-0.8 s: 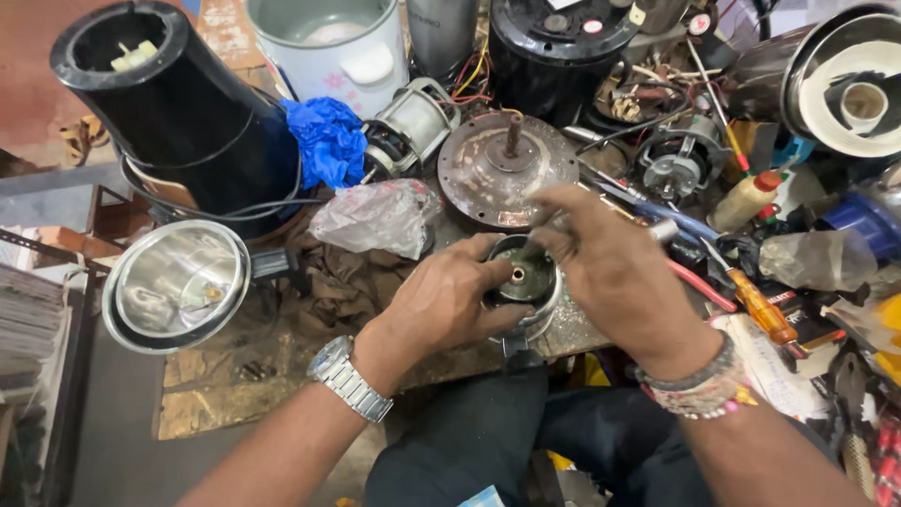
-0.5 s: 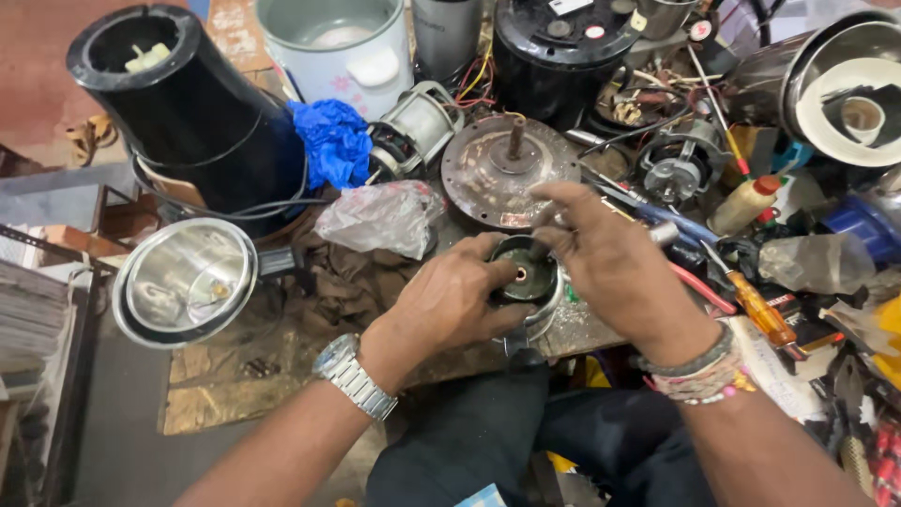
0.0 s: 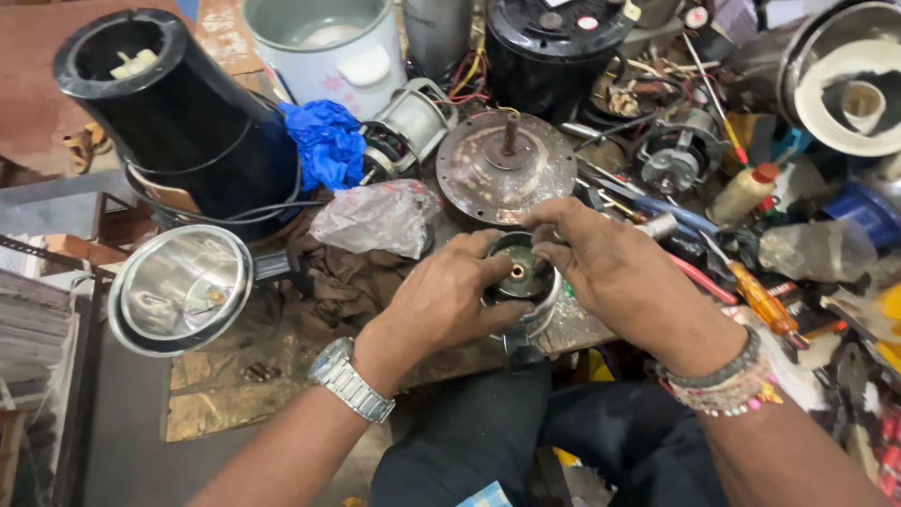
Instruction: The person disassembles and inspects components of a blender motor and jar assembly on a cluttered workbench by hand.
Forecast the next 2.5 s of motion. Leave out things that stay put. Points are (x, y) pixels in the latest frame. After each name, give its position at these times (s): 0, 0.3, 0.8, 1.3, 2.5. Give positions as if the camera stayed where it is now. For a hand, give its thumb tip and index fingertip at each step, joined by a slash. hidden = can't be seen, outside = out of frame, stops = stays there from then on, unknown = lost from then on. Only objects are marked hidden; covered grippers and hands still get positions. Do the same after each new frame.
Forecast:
small steel blender jar with black handle: (520, 276) (513, 278) (521, 285) (507, 300) (554, 305)
long steel wrench tool: (552, 232) (617, 204) (638, 184) (644, 187) hidden
short metal shaft: hidden hidden (574, 275) (547, 270) hidden
left hand: (519, 313)/(511, 266) (512, 315)/(505, 261) (544, 320)/(530, 226) (526, 334)/(514, 243) (575, 347)/(546, 251)
right hand: (544, 253)/(532, 218) (617, 208)/(619, 167) (662, 211)/(664, 197) (561, 296)/(576, 284) (628, 305)/(622, 289)

